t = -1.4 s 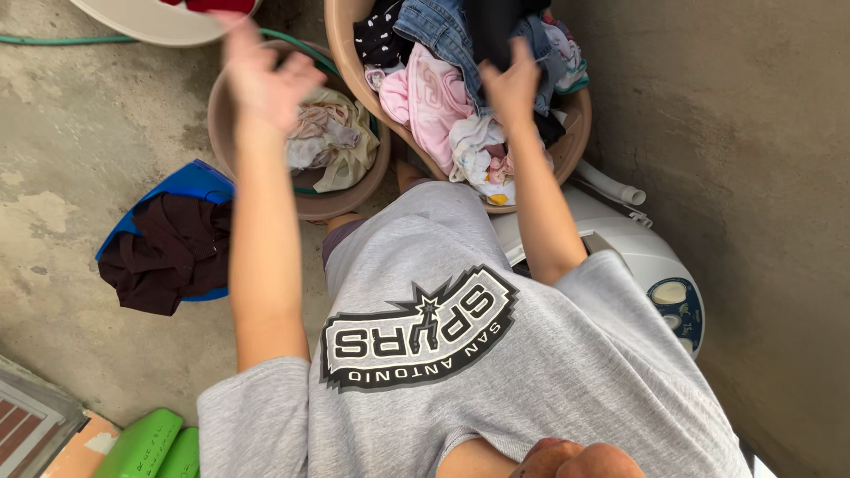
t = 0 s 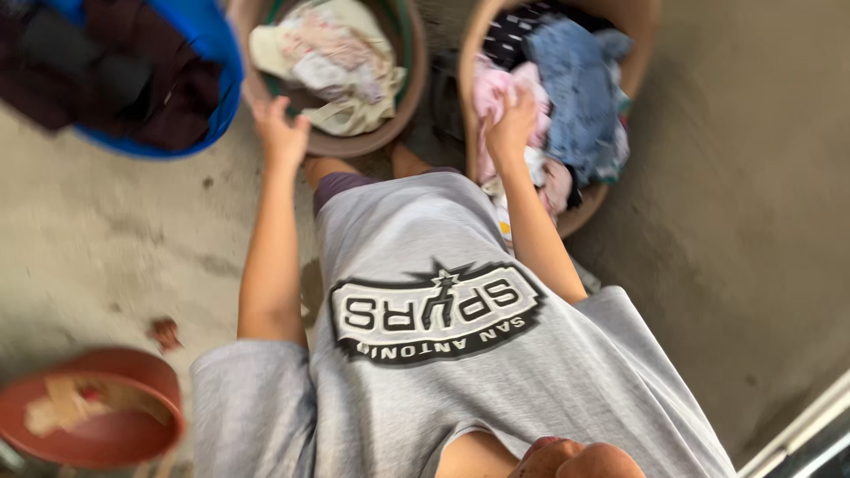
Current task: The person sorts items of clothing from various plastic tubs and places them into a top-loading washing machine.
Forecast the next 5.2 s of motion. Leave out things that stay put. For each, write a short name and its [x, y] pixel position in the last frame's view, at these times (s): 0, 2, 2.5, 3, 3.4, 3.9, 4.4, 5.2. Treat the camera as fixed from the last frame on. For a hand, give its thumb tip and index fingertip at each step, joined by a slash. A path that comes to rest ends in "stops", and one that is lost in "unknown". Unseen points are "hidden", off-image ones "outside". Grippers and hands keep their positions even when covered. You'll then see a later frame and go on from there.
small pale pink cloth: hidden [614, 77] [558, 55] [471, 78] [400, 54] stops
sage green garment: hidden [614, 87] [614, 87] [540, 61] [481, 67] hidden hidden hidden
white cloth with teal trim: [619, 143] [619, 143] [619, 143] [619, 143] [619, 143] [621, 97] [452, 106] [494, 90]
plain white garment: hidden hidden hidden hidden [562, 94] [562, 94] [549, 86] [540, 61]
right hand: [490, 108]/[500, 85] [706, 98]/[707, 84] [545, 81]/[551, 82] [520, 72]/[551, 58] [481, 103]/[479, 91] [584, 126]/[589, 116] [549, 88]/[557, 77] [533, 101]/[523, 89]

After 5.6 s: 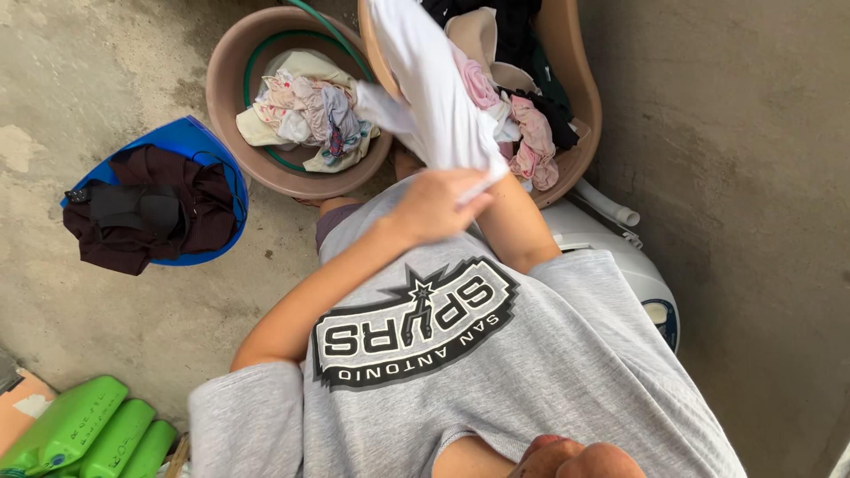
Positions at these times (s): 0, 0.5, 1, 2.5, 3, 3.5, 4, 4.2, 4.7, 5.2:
plain white garment: [436, 96] [343, 105] [390, 76] [316, 82] stops
small white printed cloth: [502, 122] [502, 122] [502, 122] [406, 142] [313, 78] stops
peach-pink patterned garment: [534, 143] [534, 143] [534, 143] [543, 121] [502, 129] [495, 95] [456, 57] [459, 57] [471, 93] [387, 88]
left hand: [480, 191]/[483, 167] [281, 92]/[295, 86] [400, 103]/[400, 98] [393, 145]/[387, 114] [481, 129]/[459, 100] [408, 48]/[392, 37] [394, 96]/[395, 73] [400, 85]/[397, 52] [459, 56]/[478, 64] [371, 115]/[369, 115]
right hand: [401, 69]/[383, 61] [419, 119]/[404, 121] [410, 128]/[402, 126] [521, 147]/[545, 138] [545, 134]/[535, 120] [601, 85]/[603, 69] [406, 100]/[427, 100] [419, 84]/[428, 85] [499, 82]/[506, 61] [414, 175]/[414, 174]

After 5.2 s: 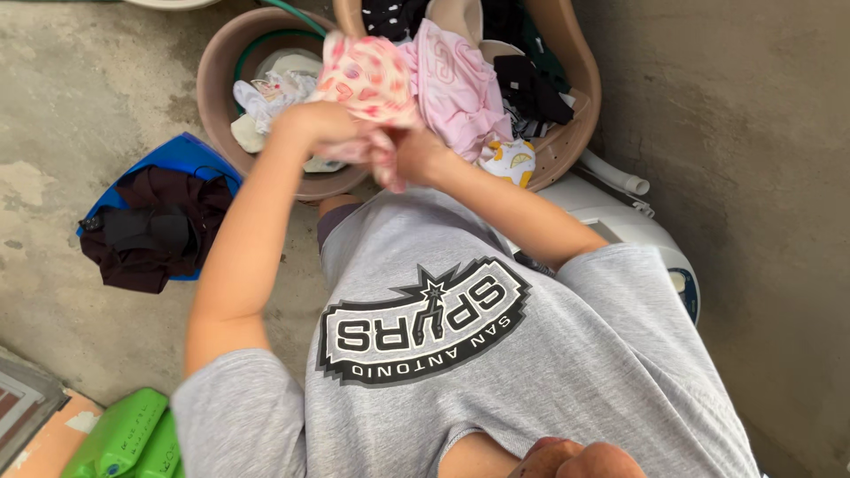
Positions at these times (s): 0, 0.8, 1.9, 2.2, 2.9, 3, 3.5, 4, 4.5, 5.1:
peach-pink patterned garment: [365, 93] [263, 152] stops
light pink garment with logo: [458, 86] [458, 85] [296, 163] [299, 146] [291, 143] [290, 142] stops
white cloth with yellow fruit print: [509, 161] [509, 161] [358, 171] [254, 203] stops
cream bra: [464, 23] [464, 23] [464, 23] [424, 63] [218, 178] [219, 179] [268, 187] [257, 232] [189, 300] [175, 264]
black bra: [531, 90] [531, 90] [531, 90] [531, 90] [531, 90] [531, 90] [416, 120] [257, 283] [201, 301] [137, 241]
left hand: [353, 122]/[352, 121] [425, 127]/[419, 55] [256, 154]/[272, 155] [307, 145]/[289, 120] [312, 167]/[312, 139] [310, 166]/[311, 141] [322, 166]/[303, 144] [322, 187]/[299, 174] [270, 249]/[240, 251] [246, 232]/[213, 261]
right hand: [403, 178]/[404, 176] [498, 73]/[496, 73] [399, 114]/[413, 77] [452, 82]/[457, 69] [457, 101]/[471, 82] [469, 92]/[475, 80] [495, 95]/[514, 62] [421, 127]/[422, 106] [287, 280]/[263, 257] [323, 218]/[315, 210]

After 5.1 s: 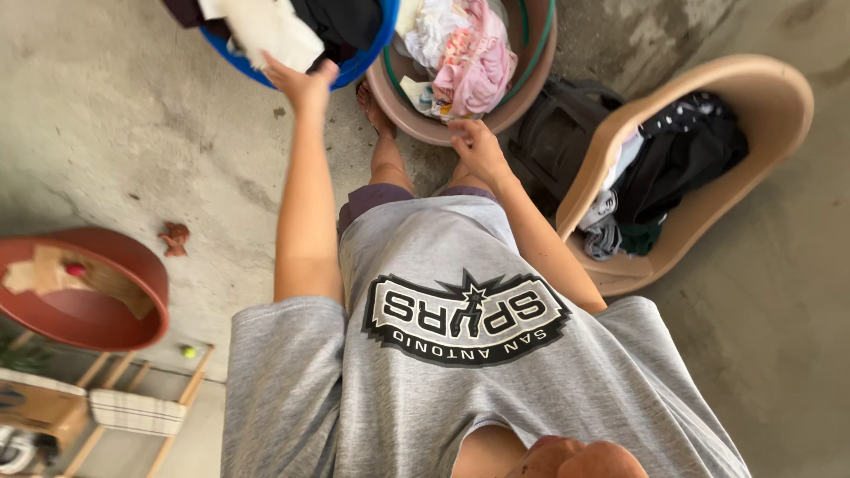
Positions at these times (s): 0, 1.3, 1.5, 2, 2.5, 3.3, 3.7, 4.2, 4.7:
cream bra: [270, 29] [249, 26] stops
black buttoned trousers: [677, 170] [643, 150] [663, 167] [629, 137] [632, 124] [580, 111] [458, 113] [242, 62] [238, 6]
left hand: [331, 68]/[261, 56] [669, 120]/[647, 124] [686, 160]/[662, 175] [645, 103]/[642, 103] [584, 55]/[588, 54] [495, 51]/[529, 21] [436, 103]/[470, 69] [165, 41]/outside outside
right hand: [452, 140]/[449, 125] [734, 203]/[726, 200] [669, 160]/[653, 148] [624, 164]/[613, 151] [598, 154]/[639, 134] [631, 93]/[652, 69] [450, 92]/[453, 58] [511, 87]/[506, 69] [482, 132]/[477, 119]

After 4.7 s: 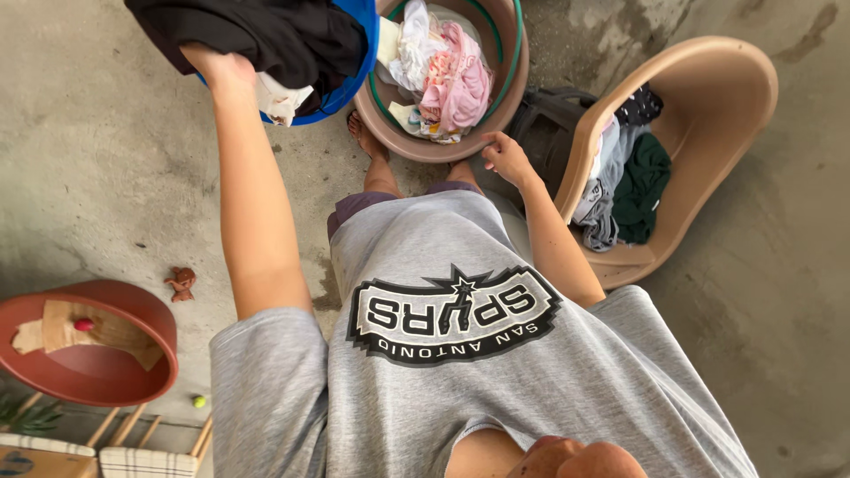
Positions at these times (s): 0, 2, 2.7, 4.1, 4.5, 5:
black buttoned trousers: [259, 37] outside stops
gray underwear with lettered waistband: [598, 223] hidden outside stops
white garment with yellow and pink print: [604, 149] [608, 105] [682, 112] [576, 133] [458, 52] [571, 22]
light blue-gray garment: [611, 166] [611, 166] [611, 166] [611, 166] [591, 110] [532, 128]
right hand: [489, 150]/[485, 138] [552, 130]/[553, 135] [601, 138]/[607, 131] [515, 120]/[509, 107] [587, 126]/[598, 119] [569, 120]/[554, 124]

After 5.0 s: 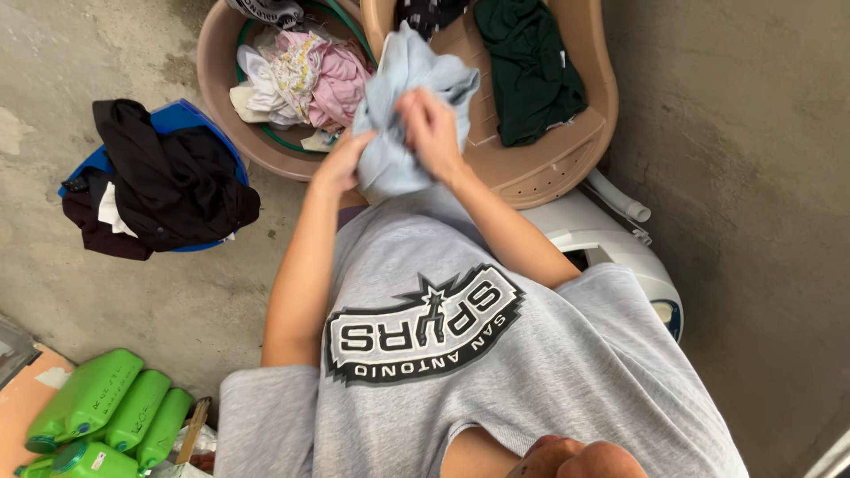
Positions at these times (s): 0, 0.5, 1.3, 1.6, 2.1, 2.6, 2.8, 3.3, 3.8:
black buttoned trousers: [175, 179] [175, 179] [175, 179] [175, 179] [175, 179] [175, 179] [175, 179] [233, 189] [290, 191]
light blue-gray garment: [412, 113] [285, 126] [307, 101] stops
black garment with white hearts: [428, 13] [436, 16] [374, 124] [359, 144] [335, 180] [251, 226] [240, 225] [253, 200] [366, 167]
dark green garment: [529, 69] [529, 69] [530, 53] [510, 52] [342, 99] hidden hidden hidden hidden
left hand: [373, 132]/[381, 117] [262, 150]/[254, 143] [358, 112]/[368, 115] [346, 131]/[359, 132] [342, 176]/[333, 170] [275, 224]/[270, 220] [270, 224]/[265, 220] [260, 201]/[242, 208] [247, 199]/[220, 234]
right hand: [413, 98]/[408, 109] [426, 55]/[422, 38] [518, 95]/[542, 79] [572, 104]/[566, 68] [412, 70]/[393, 42] [274, 70]/[287, 69] [273, 160]/[290, 133] [280, 182]/[289, 151] [352, 145]/[357, 138]

